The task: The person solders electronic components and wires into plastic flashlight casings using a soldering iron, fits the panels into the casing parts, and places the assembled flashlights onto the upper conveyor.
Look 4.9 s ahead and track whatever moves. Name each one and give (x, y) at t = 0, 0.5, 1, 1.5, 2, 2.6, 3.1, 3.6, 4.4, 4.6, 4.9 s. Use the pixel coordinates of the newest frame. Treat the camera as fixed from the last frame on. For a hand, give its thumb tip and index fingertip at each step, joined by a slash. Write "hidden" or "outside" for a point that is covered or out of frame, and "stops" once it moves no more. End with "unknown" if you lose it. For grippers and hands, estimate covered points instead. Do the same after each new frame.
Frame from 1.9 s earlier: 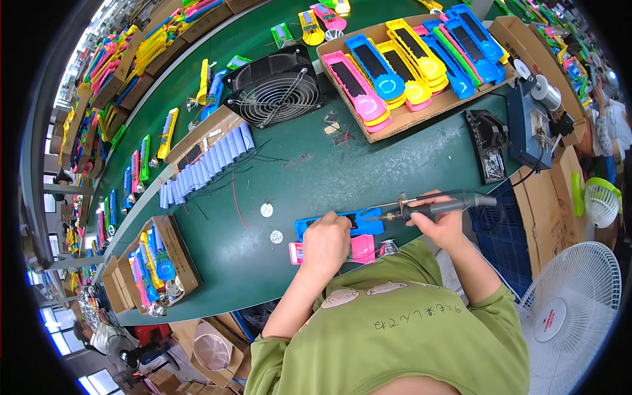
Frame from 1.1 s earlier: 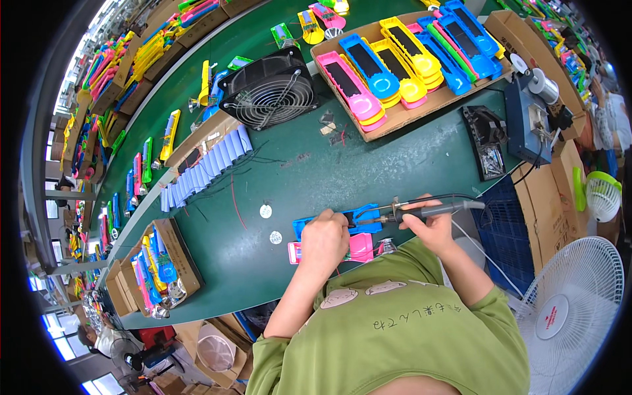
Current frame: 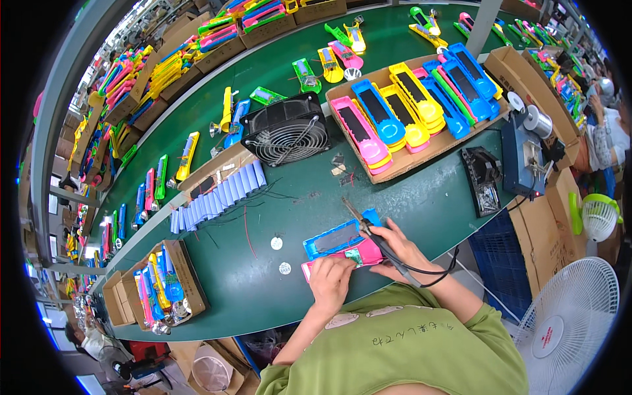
soldering iron: (381, 244) (426, 267) (419, 267) (424, 266) (428, 267) (428, 272) (424, 271) (423, 273) (432, 264) (442, 260) (451, 245)
left hand: (353, 266)/(351, 262) (348, 270)/(345, 268) (348, 269)/(345, 268) (348, 268)/(346, 267) (313, 290)/(324, 284) (330, 274)/(323, 259) (345, 269)/(349, 264) (348, 274)/(352, 266) (350, 274)/(353, 267) (332, 257)/(325, 244) (305, 244)/(304, 232)
right hand: (374, 265)/(374, 230) (408, 267)/(414, 259) (400, 270)/(404, 261) (407, 266)/(409, 256) (408, 268)/(410, 258) (408, 273)/(414, 264) (406, 274)/(412, 263) (406, 275)/(411, 264) (415, 266)/(419, 255) (425, 260)/(432, 246) (439, 242)/(444, 234)

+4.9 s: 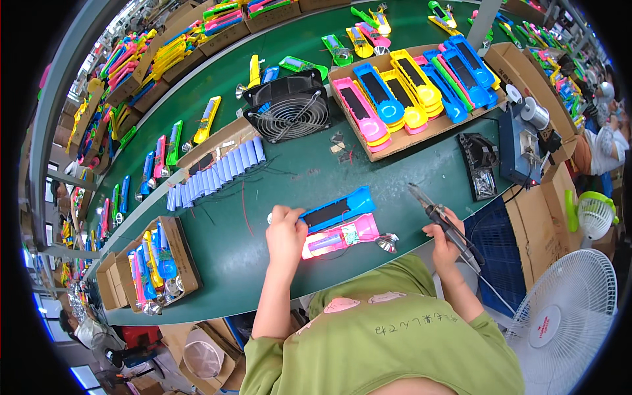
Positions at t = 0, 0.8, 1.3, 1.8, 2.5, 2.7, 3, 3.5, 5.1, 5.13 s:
soldering iron: (446, 227) (453, 206) (449, 205) (454, 203) (500, 91) (513, 127) (422, 209) (397, 239) (413, 228) (414, 230)
blue flashlight cover with solar panel: (336, 210) (359, 19) (336, 18) (336, 18) (336, 18) (336, 18) (336, 18) (336, 18) hidden hidden
pink flashlight casing with battery: (340, 236) (369, 30) (350, 22) (350, 22) (350, 22) (350, 22) (350, 22) (350, 22) hidden hidden
yellow flashlight casing with battery: (359, 42) (359, 42) (367, 51) (409, 28) (335, 243) (324, 250) (326, 250) (329, 256) stops
blue flashlight cover with solar panel: (464, 77) (464, 77) (464, 77) (464, 77) (467, 71) (462, 99) (380, 211) (346, 235) (354, 236) (354, 236)
left hand: (300, 223)/(300, 211) (356, 29)/(333, 24) (364, 45)/(366, 43) (381, 37)/(386, 16) (339, 258)/(328, 239) (356, 249)/(358, 241) (355, 259)/(355, 257) (316, 237)/(317, 234) (321, 238)/(322, 237) (321, 238)/(322, 237)
right hand: (435, 224)/(439, 217) (444, 203)/(450, 194) (440, 209)/(448, 198) (445, 201)/(452, 192) (501, 90)/(503, 69) (500, 113)/(514, 107) (413, 210)/(418, 200) (377, 245)/(383, 230) (398, 231)/(399, 220) (399, 232)/(400, 220)

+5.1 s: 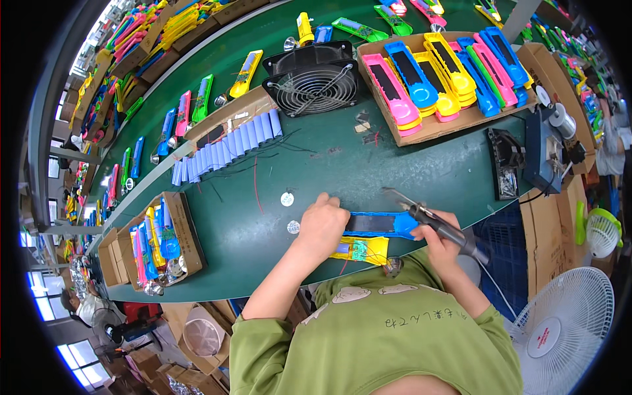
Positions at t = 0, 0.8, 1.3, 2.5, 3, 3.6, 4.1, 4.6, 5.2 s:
soldering iron: (437, 225) (425, 226) (435, 232) (411, 236) (389, 220) (431, 256) (438, 251) (432, 248) (452, 242)
yellow flashlight casing with battery: (353, 249) (353, 249) (353, 249) (353, 249) (363, 233) (354, 226) (358, 226) (359, 226) (363, 228)
blue flashlight cover with solar panel: (373, 224) (375, 224) (352, 221) (353, 219) (354, 206) (354, 199) stops
left hand: (338, 224)/(339, 223) (364, 249)/(373, 245) (356, 225)/(358, 223) (355, 222)/(355, 221) (343, 247)/(350, 241) (368, 237)/(367, 233) (360, 236)/(358, 235) (360, 238)/(357, 236) (366, 231)/(363, 230)
right hand: (421, 226)/(424, 214) (407, 239)/(419, 211) (413, 234)/(417, 220) (396, 249)/(406, 223) (384, 245)/(386, 205) (410, 256)/(418, 243) (420, 248)/(427, 240) (415, 249)/(419, 238) (434, 242)/(440, 232)

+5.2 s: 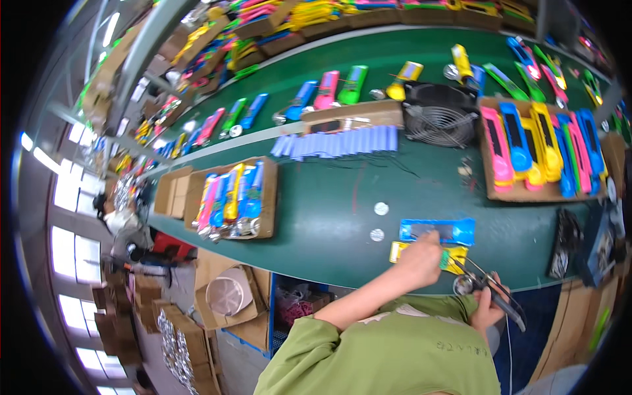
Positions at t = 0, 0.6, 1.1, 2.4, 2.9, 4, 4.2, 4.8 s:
soldering iron: (497, 296) (497, 291) (490, 299) (479, 300) (497, 294) (530, 266) (527, 255) (526, 253)
yellow flashlight casing with battery: (431, 257) (426, 253) (422, 251) (423, 252) (423, 250) (521, 181) (534, 68) (509, 58)
blue flashlight cover with solar panel: (437, 232) (437, 232) (437, 232) (437, 232) (437, 232) (516, 152) (527, 54) (492, 48)
green flashlight casing with battery: (505, 81) (505, 81) (505, 81) (505, 81) (505, 81) (505, 81) (505, 81) (530, 89)
left hand: (432, 261)/(429, 258) (391, 273)/(399, 265) (388, 272)/(403, 261) (420, 270)/(430, 265) (420, 269)/(431, 263) (483, 183)/(471, 147) (523, 71)/(506, 52) (527, 86)/(535, 83)
right hand: (482, 290)/(490, 283) (484, 284)/(491, 277) (478, 292)/(486, 285) (464, 293)/(473, 288) (486, 286)/(494, 278) (530, 250)/(536, 242) (526, 256)/(532, 247) (521, 257)/(528, 248)

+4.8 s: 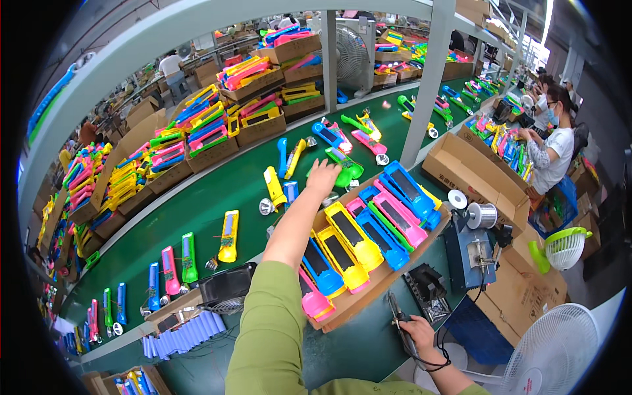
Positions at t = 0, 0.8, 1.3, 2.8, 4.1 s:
soldering iron: (403, 326) (376, 262) (402, 296) (348, 361) (352, 364)
green flashlight casing with battery: (336, 176) (306, 385) (302, 390) (309, 394) (309, 394)
yellow flashlight cover with solar panel: (353, 235) (347, 237) (347, 291) (307, 379) (306, 379)
left hand: (331, 176)/(338, 167) outside/(306, 376) outside/(329, 391) (286, 382)/(288, 380) (285, 381)/(287, 379)
right hand: (401, 330)/(401, 323) (366, 262)/(371, 244) (388, 297)/(394, 282) (330, 369)/(329, 365) (331, 373)/(331, 368)

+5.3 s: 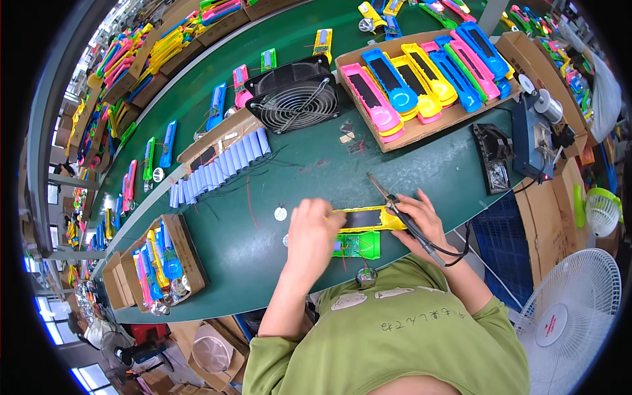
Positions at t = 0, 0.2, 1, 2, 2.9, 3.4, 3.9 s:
soldering iron: (407, 220) (406, 222) (469, 193) (458, 191) (464, 192) (464, 183) (476, 190)
yellow flashlight casing with battery: (371, 15) (371, 15) (371, 15) (346, 30) (268, 57) (228, 80) (190, 66)
green flashlight casing with battery: (268, 59) (268, 59) (268, 59) (268, 59) (275, 47) (238, 76) hidden
left hand: (338, 228)/(338, 220) (358, 255)/(367, 242) (407, 165)/(392, 156) (354, 8)/(347, 8) (278, 58)/(257, 44) (243, 101)/(210, 74) (200, 96)/(164, 72)
right hand: (397, 231)/(399, 207) (397, 232)/(398, 207) (460, 195)/(465, 183) (457, 202)/(458, 188) (461, 198)/(463, 185) (461, 190)/(463, 176) (473, 192)/(471, 176)

